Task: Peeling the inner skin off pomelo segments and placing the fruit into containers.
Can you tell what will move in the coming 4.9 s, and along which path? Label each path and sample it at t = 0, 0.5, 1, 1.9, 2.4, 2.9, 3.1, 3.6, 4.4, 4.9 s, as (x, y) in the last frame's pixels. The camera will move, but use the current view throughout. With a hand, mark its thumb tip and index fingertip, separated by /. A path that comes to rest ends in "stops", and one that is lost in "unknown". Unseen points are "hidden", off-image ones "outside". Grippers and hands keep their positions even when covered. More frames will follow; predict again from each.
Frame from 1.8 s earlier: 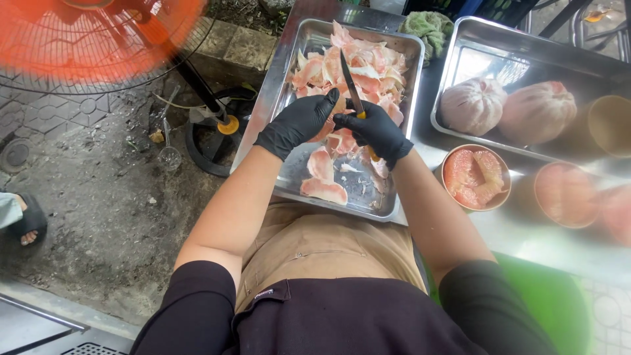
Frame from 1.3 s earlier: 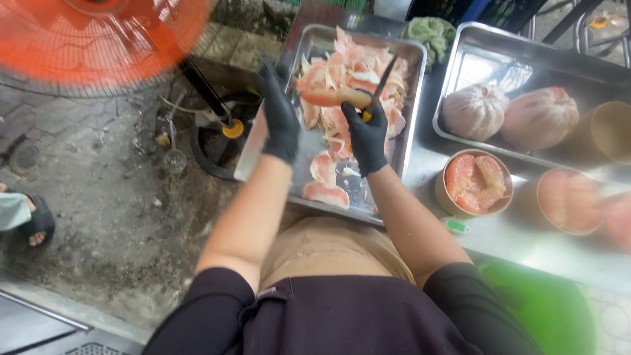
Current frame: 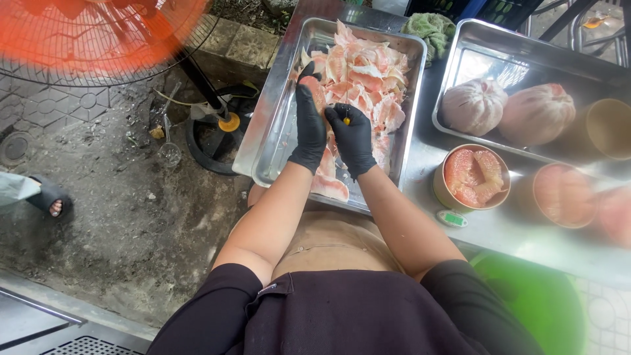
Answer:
yellow-handled knife: (347, 113) (366, 100) (347, 127) (373, 151) (356, 144) (356, 144) (356, 144) (356, 144) (356, 144) (333, 140)
pink pomelo segment: (313, 93) (315, 82) (290, 95) (316, 91) (371, 110) (557, 145) (525, 156) (479, 162) hidden hidden
left hand: (298, 88)/(309, 68) (309, 69)/(329, 75) (269, 78)/(300, 75) (297, 84)/(300, 79) (316, 98)/(319, 81) (352, 94)/(365, 80) (366, 99)/(380, 84) (350, 94)/(363, 80) (359, 99)/(373, 80) (314, 195)/(300, 184)
right hand: (326, 113)/(326, 111) (341, 108)/(340, 110) (341, 129)/(353, 127) (324, 86)/(300, 83) (388, 94)/(369, 89) (570, 141)/(576, 122) (517, 159)/(540, 144) (542, 159)/(551, 144) (491, 148)/(499, 137) (344, 164)/(341, 139)

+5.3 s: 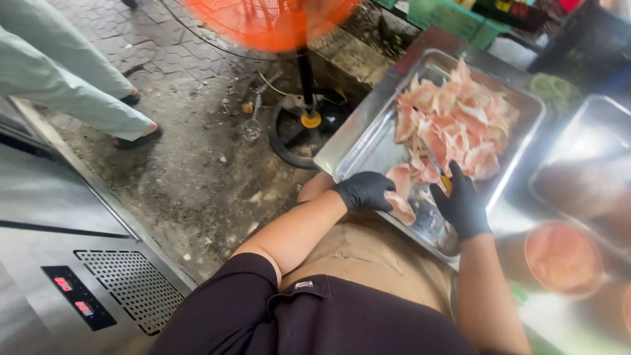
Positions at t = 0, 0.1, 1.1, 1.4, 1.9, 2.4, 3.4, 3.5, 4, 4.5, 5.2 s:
yellow-handled knife: (442, 176) (442, 178) (428, 131) (454, 136) (481, 126) (469, 133) (396, 144) (393, 135) (399, 134) (396, 134) (400, 121)
pink pomelo segment: (399, 207) (403, 201) (399, 111) (413, 120) (435, 145) (397, 108) (403, 113) (407, 113) (400, 120) (403, 126) (399, 129)
left hand: (391, 206)/(391, 192) (392, 205)/(394, 193) (397, 127)/(393, 113) (418, 134)/(399, 112) (400, 119)/(436, 135) (395, 102)/(412, 98) (406, 121)/(399, 104) (392, 118)/(402, 112) (389, 112)/(402, 114) (393, 118)/(404, 117) (387, 122)/(400, 117)
right hand: (435, 190)/(451, 162) (431, 183)/(446, 163) (405, 150)/(409, 139) (421, 148)/(427, 143) (463, 129)/(460, 119) (473, 142)/(465, 123) (414, 165)/(419, 129) (406, 163)/(412, 127) (416, 165)/(419, 132) (412, 162)/(416, 128) (417, 153)/(419, 124)

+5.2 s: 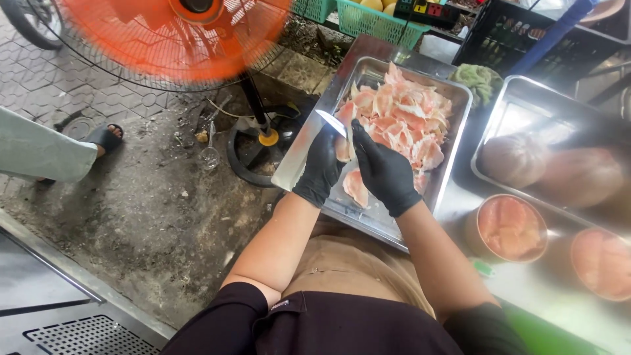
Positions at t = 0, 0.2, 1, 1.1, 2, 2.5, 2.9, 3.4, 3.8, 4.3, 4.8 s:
yellow-handled knife: (337, 127) (332, 124) (327, 113) (331, 111) (359, 99) (370, 100) (399, 134) (405, 159) (413, 162) (404, 165) (409, 170)
pink pomelo segment: (344, 133) (340, 130) (338, 124) (341, 123) (359, 126) (360, 136) (354, 132) (355, 124) (355, 124) (354, 117) (356, 118)
left hand: (331, 128)/(343, 121) (330, 123)/(342, 119) (327, 111)/(340, 105) (331, 111)/(343, 109) (348, 113)/(360, 107) (356, 124)/(369, 113) (351, 120)/(368, 113) (346, 112)/(352, 101) (347, 116)/(352, 101) (346, 110)/(352, 96) (347, 107)/(354, 94)
right hand: (359, 155)/(353, 128) (356, 150)/(349, 120) (347, 138)/(340, 111) (351, 134)/(345, 114) (376, 129)/(378, 99) (383, 132)/(380, 110) (406, 126)/(401, 140) (410, 150)/(397, 153) (421, 150)/(399, 145) (403, 162)/(408, 136) (407, 163)/(412, 135)

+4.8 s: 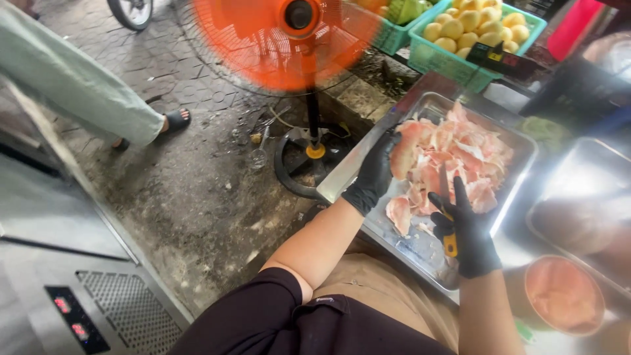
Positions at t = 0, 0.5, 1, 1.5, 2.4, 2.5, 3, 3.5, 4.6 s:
yellow-handled knife: (447, 210) (434, 176) (428, 179) (454, 178) (449, 161) (449, 169) (441, 174) (450, 201) (434, 235)
pink pomelo segment: (404, 150) (397, 148) (403, 152) (401, 151) (413, 168) (411, 171) (425, 157) (385, 134) (447, 154)
left hand: (398, 139)/(407, 128) (385, 132)/(399, 127) (397, 139)/(407, 131) (390, 135)/(404, 127) (405, 151)/(421, 144) (404, 152)/(422, 150) (418, 158)/(418, 146) (368, 121)/(385, 115) (419, 125)/(437, 129)
right hand: (446, 203)/(456, 178) (446, 208)/(437, 165) (437, 204)/(429, 164) (436, 192)/(447, 173) (424, 174)/(426, 168) (425, 177)/(426, 171) (433, 164)/(433, 167) (437, 194)/(435, 196) (442, 173)/(462, 159)

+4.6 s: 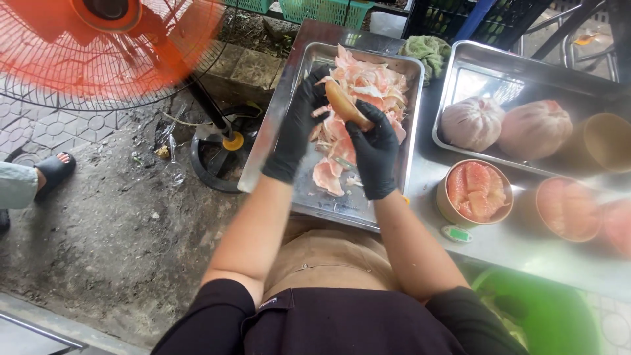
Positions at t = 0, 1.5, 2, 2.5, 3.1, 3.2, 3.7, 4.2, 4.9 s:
pink pomelo segment: (346, 106) (331, 123) (340, 117) (323, 135) (286, 127) (292, 130) (289, 126) (284, 126) (267, 105)
pale pomelo membrane: hidden (353, 125) (352, 112) (347, 130) (337, 136) hidden hidden hidden hidden
left hand: (309, 86)/(331, 83) (322, 97)/(345, 93) (334, 103)/(340, 98) (315, 105)/(333, 117) (271, 101)/(287, 106) (278, 106)/(290, 106) (278, 107)/(288, 104) (260, 106)/(276, 109) (255, 105)/(273, 103)
right hand: (349, 127)/(362, 107) (366, 119)/(355, 109) (342, 120)/(353, 108) (346, 110)/(339, 115) (335, 155)/(354, 119) (328, 143)/(335, 111) (309, 135)/(308, 131) (319, 136)/(319, 106) (273, 108)/(274, 91)

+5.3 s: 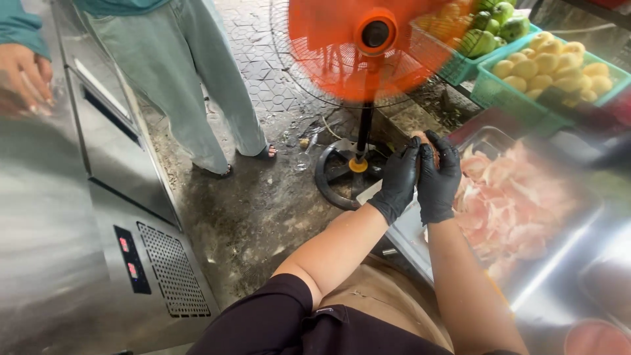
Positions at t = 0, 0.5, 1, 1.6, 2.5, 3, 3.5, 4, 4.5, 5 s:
pink pomelo segment: (423, 144) (474, 201) outside outside outside outside outside outside outside outside
paper bowl of pomelo segments: (595, 339) (595, 339) (595, 339) (595, 339) (595, 339) (595, 339) (595, 339) (595, 339) outside outside
left hand: (410, 143)/(422, 142) (426, 166)/(436, 164) (480, 199)/(494, 197) (520, 204)/(538, 211) (580, 340)/(587, 319) outside/(629, 353) outside/(623, 347) (570, 313)/(562, 299) (549, 322)/(534, 319) outside
right hand: (423, 148)/(429, 135) (489, 190)/(476, 188) outside outside outside outside outside outside outside outside

